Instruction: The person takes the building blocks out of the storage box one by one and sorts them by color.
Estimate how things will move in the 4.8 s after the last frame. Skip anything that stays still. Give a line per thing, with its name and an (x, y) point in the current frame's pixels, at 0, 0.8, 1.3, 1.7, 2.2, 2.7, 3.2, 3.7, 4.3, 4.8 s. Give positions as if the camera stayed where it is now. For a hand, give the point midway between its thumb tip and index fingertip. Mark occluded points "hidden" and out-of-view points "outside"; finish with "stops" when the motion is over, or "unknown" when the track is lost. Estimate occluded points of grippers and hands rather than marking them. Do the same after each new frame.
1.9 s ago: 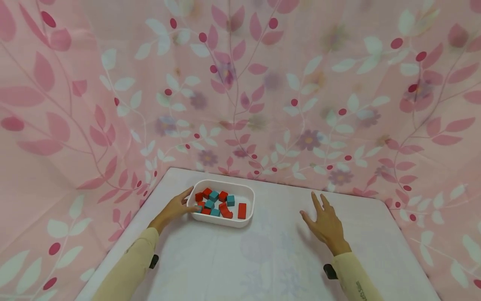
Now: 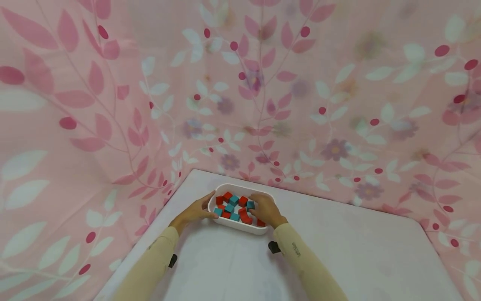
teal cube block: (250, 205) (250, 204) (264, 196) (284, 199) (292, 214) stops
right hand: (247, 206) (248, 207) (261, 198) (281, 202) (290, 214) (291, 216) (291, 214) (261, 197) (229, 206) (224, 209)

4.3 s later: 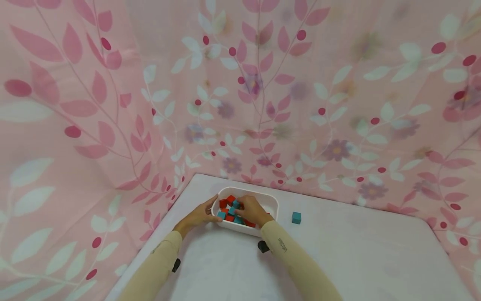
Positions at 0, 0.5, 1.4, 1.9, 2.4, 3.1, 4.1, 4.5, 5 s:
teal cube block: (232, 211) (233, 209) (245, 204) (291, 201) (310, 216) (304, 220) stops
right hand: (232, 209) (227, 211) (243, 204) (291, 201) (309, 215) (304, 219) (271, 198) (246, 198) (238, 206)

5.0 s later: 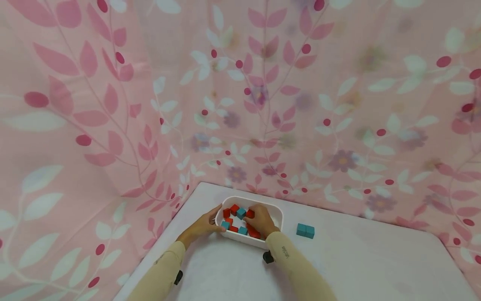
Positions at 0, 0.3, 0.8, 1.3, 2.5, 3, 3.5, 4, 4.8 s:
teal cube block: (241, 212) (241, 212) (241, 213) (239, 215) (272, 205) (305, 211) (319, 224) (320, 231) (317, 231)
right hand: (242, 215) (241, 216) (239, 219) (237, 217) (271, 205) (304, 212) (319, 225) (320, 232) (318, 232)

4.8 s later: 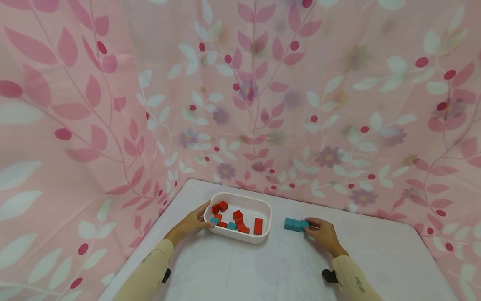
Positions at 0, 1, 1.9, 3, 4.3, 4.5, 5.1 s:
teal cube block: (232, 226) (232, 226) (232, 226) (231, 223) (290, 208) (302, 211) (316, 225)
right hand: (305, 226) (299, 210) (226, 224) (227, 225) (289, 208) (302, 211) (318, 226)

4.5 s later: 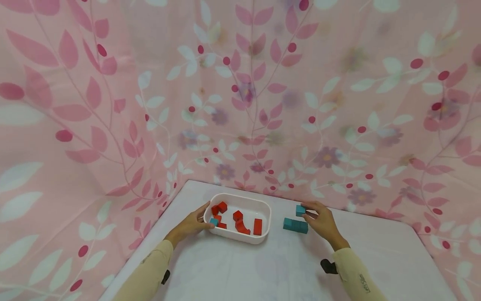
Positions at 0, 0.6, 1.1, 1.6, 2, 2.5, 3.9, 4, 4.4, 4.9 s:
teal cube block: (301, 211) (315, 224) (312, 227) stops
teal cube block: (213, 222) (213, 222) (213, 222) (213, 222) (213, 222) (213, 222) (213, 222) (213, 222) (214, 220) (235, 210)
right hand: (301, 211) (317, 225) (314, 228) (314, 229) (307, 222) (264, 212) (209, 222) (209, 223) (211, 222) (231, 212)

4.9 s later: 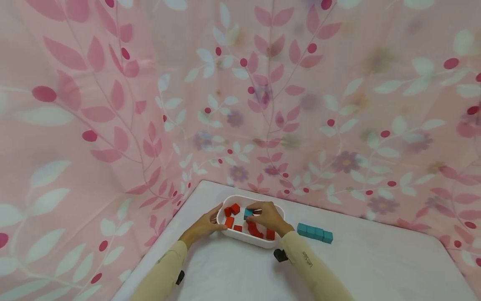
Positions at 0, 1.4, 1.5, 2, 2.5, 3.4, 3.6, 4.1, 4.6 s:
teal cube block: (248, 213) (339, 230) (340, 232) (338, 235) stops
right hand: (245, 215) (337, 231) (337, 232) (335, 235) (334, 238) (298, 220) (282, 220) (263, 225) (262, 233)

